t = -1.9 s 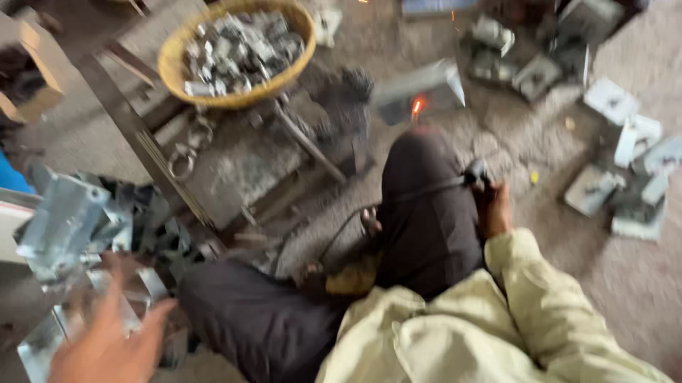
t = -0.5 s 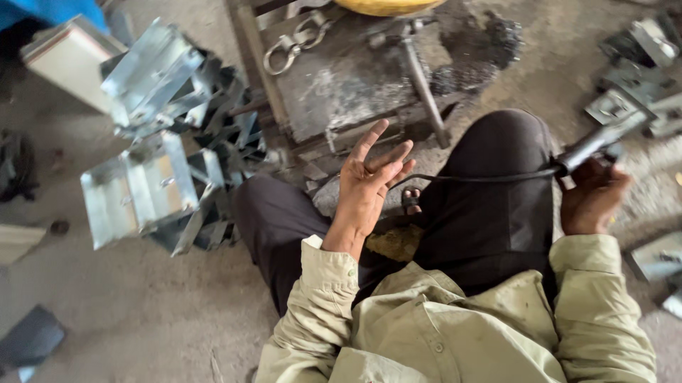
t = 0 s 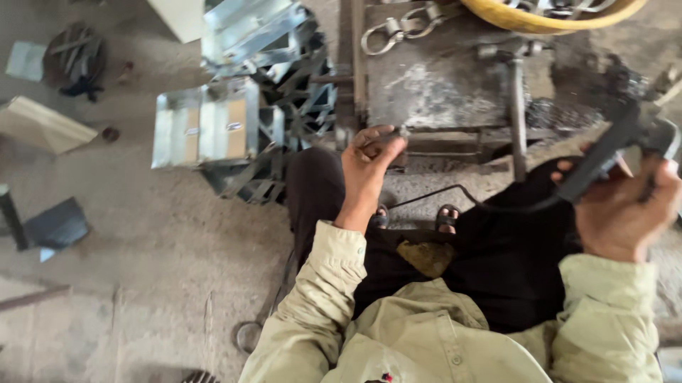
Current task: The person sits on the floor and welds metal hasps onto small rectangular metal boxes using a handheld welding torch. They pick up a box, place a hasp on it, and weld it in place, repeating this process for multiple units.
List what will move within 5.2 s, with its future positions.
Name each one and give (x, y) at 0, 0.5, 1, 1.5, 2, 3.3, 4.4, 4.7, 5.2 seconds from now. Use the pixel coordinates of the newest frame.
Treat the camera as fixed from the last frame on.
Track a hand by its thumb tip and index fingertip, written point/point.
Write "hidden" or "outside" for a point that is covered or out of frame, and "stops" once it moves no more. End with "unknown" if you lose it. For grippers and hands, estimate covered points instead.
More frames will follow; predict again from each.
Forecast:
black welding electrode holder: (613, 144) (616, 192) (633, 211) stops
rectangular galvanized metal box: (229, 121) (229, 121) (237, 113) (397, 93) (447, 125) stops
steel ring hasp: hidden hidden hidden hidden hidden hidden (425, 135) (421, 121) (438, 147)
left hand: (400, 139)/(389, 126) (268, 99)/(245, 82) (236, 130)/(235, 130) (385, 109)/(389, 101) (476, 152)/(465, 109) (533, 56)/(539, 26) (426, 111)/(414, 114) (425, 107)/(405, 105) (442, 135)/(430, 139)
right hand: (670, 173)/(622, 146) (645, 228)/(637, 220) (670, 219)/(658, 228) (453, 165)/(459, 167) (484, 160)/(488, 143) (475, 151)/(485, 131) (431, 156)/(442, 171) (431, 140)/(443, 146) (438, 163)/(448, 150)

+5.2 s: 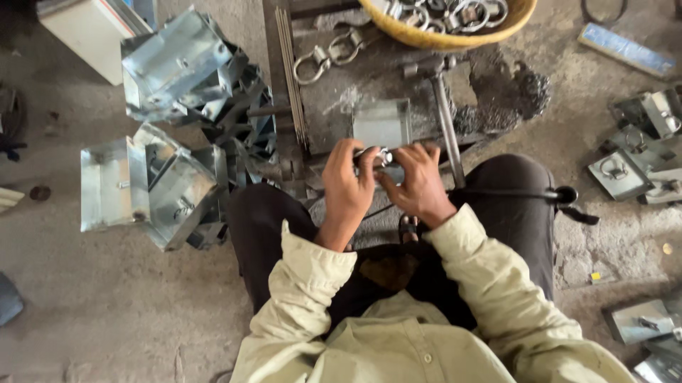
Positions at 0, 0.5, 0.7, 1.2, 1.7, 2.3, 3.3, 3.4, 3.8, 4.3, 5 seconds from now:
steel ring hasp: (376, 157) (407, 162) (402, 163) (399, 172) (386, 169) (402, 160) (394, 176) (396, 175) (390, 150) (358, 134) (372, 143)
left hand: (376, 146)/(366, 151) (394, 162)/(390, 152) (391, 159)/(385, 152) (406, 168)/(399, 155) (396, 149)/(392, 134) (401, 163)/(394, 145) (387, 149)/(388, 163) (387, 142)/(393, 159) (380, 168)/(374, 154) (372, 153)/(373, 139) (387, 173)/(386, 159)
right hand: (379, 172)/(387, 158) (385, 164)/(396, 160) (385, 163)/(397, 163) (394, 175)/(401, 166) (387, 169)/(392, 164) (396, 162)/(403, 138) (399, 167)/(410, 152) (403, 159)/(411, 143) (413, 123)/(389, 116) (438, 129)/(444, 112) (428, 135)/(430, 130)

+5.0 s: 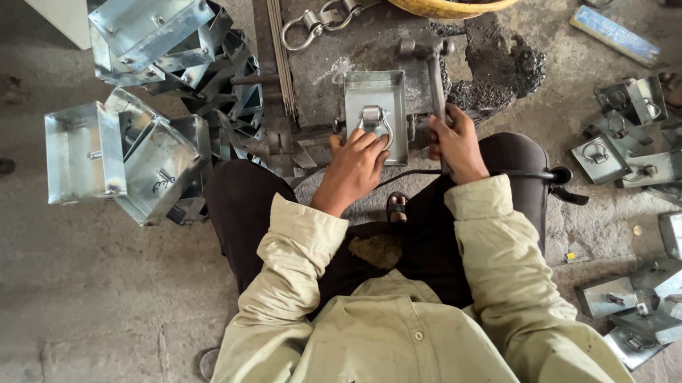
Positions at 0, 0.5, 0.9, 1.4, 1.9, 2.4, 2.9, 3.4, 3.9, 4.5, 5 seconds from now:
rectangular galvanized metal box: (375, 115) (375, 114) (371, 115) (369, 121) (367, 124) (363, 124) (363, 60) (360, 57) (356, 61) (352, 56) (348, 63)
steel ring hasp: (373, 124) (376, 130) (377, 126) (371, 130) (369, 134) (365, 133) (365, 93) (364, 84) (366, 80) (366, 77) (361, 78)
ball-peen hammer: (437, 94) (431, 160) (610, 267) (511, 113) (395, 133) (426, 110) (418, 127) (414, 126) (423, 120) (416, 90) (415, 87)
left hand: (386, 156)/(386, 142) (389, 161)/(391, 151) (387, 160)/(389, 153) (390, 160)/(383, 146) (377, 167)/(383, 141) (379, 173)/(379, 146) (354, 40)/(343, 67) (383, 28)/(352, 2) (364, 10)/(343, 4) (360, 14)/(344, 11) (349, 8)/(334, 2)
right hand: (431, 119)/(432, 114) (424, 208)/(437, 172) (451, 214)/(476, 185) (479, 173)/(500, 138) (411, 172)/(414, 133) (429, 164)/(440, 129) (417, 168)/(431, 135) (412, 167)/(426, 134) (420, 166)/(433, 130) (417, 146)/(432, 108) (419, 142)/(430, 107)

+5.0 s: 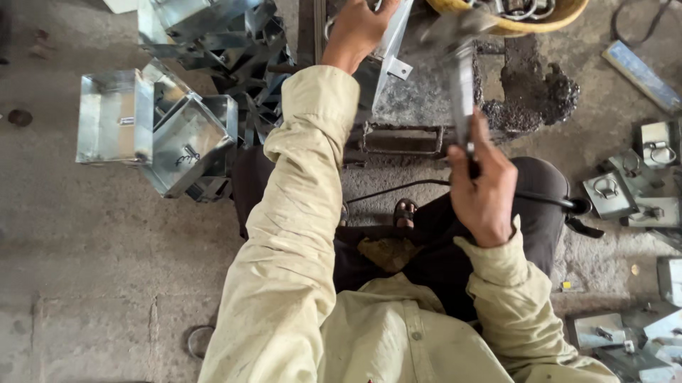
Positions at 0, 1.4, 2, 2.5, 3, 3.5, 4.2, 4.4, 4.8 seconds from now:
black welding electrode holder: (580, 207) (580, 207) (580, 207) (580, 207) (580, 207) (651, 181) (451, 113) (438, 118) (425, 113)
rectangular galvanized metal box: (388, 51) (375, 46) (372, 61) (404, 72) (402, 75) (402, 73) (399, 77) (397, 77) (393, 76)
steel ring hasp: (399, 68) (391, 64) (383, 34) (407, 67) (405, 70) (405, 67) (402, 73) stops
ball-peen hammer: (462, 85) (443, 69) (475, 113) (484, 90) stops
left hand: outside outside/(366, 18) (329, 77)/(340, 66) (387, 117)/(373, 128) (402, 69)/(403, 59) (400, 64)/(396, 61) stops
right hand: (457, 143)/(475, 108) (442, 130)/(459, 94) (459, 125)/(456, 113) (471, 117)/(480, 88) (609, 243)/(555, 239) outside/(656, 172) (437, 125)/(473, 96) (412, 130)/(458, 103) (398, 137)/(446, 109)

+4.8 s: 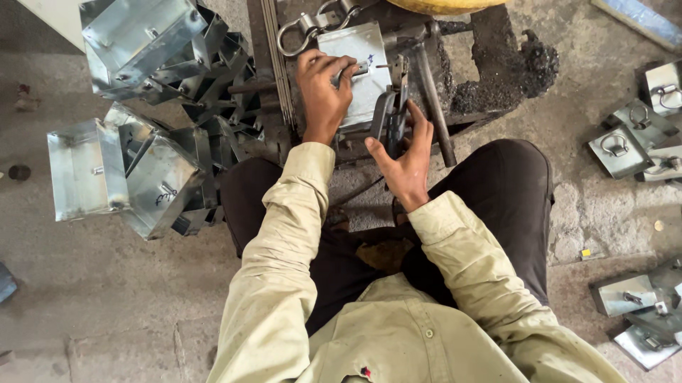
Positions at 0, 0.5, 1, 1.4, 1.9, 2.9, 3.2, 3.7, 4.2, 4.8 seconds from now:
right hand: (367, 140)/(413, 101) (365, 141)/(410, 100) (364, 138)/(405, 104) (361, 137)/(401, 103) (361, 139)/(399, 104) (361, 138)/(400, 105) (358, 139)/(398, 103) (370, 131)/(411, 100) (362, 134)/(401, 101) (363, 130)/(399, 97)

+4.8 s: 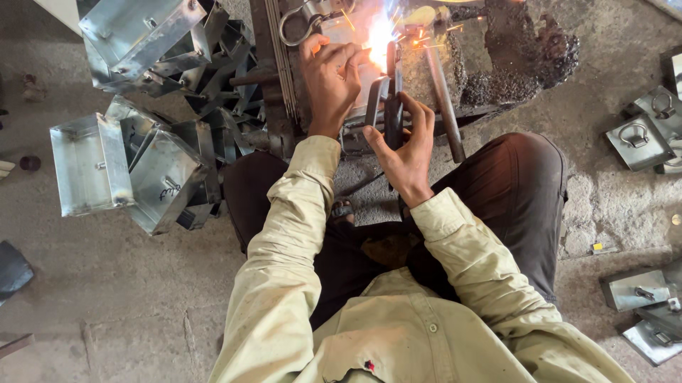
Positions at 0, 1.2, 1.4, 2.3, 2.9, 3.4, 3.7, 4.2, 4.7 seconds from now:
black welding electrode holder: (391, 97) (671, 176) (578, 215) (615, 323) (615, 323) (615, 323) (596, 261) (582, 216) (521, 147)
rectangular galvanized metal box: (358, 61) (371, 58) (368, 65) (337, 86) (362, 115) (371, 137) (367, 132) (369, 79) (357, 84)
steel ring hasp: hidden (372, 54) (372, 54) (367, 108) (363, 148) (372, 148) (364, 126) (367, 78) (357, 82)
left hand: (356, 54)/(357, 49) (380, 85)/(336, 59) (413, 113)/(333, 94) (325, 127)/(312, 118) (316, 169)/(370, 150) (333, 162)/(396, 152) (318, 147)/(416, 144) (340, 138)/(314, 56) (339, 126)/(303, 61)
right hand: (367, 128)/(404, 93) outside/(658, 172) (601, 213)/(579, 209) (606, 229)/(605, 212) (366, 237)/(362, 208) (403, 218)/(399, 200) (564, 218)/(566, 231) (610, 218)/(548, 208) (549, 128)/(508, 125)

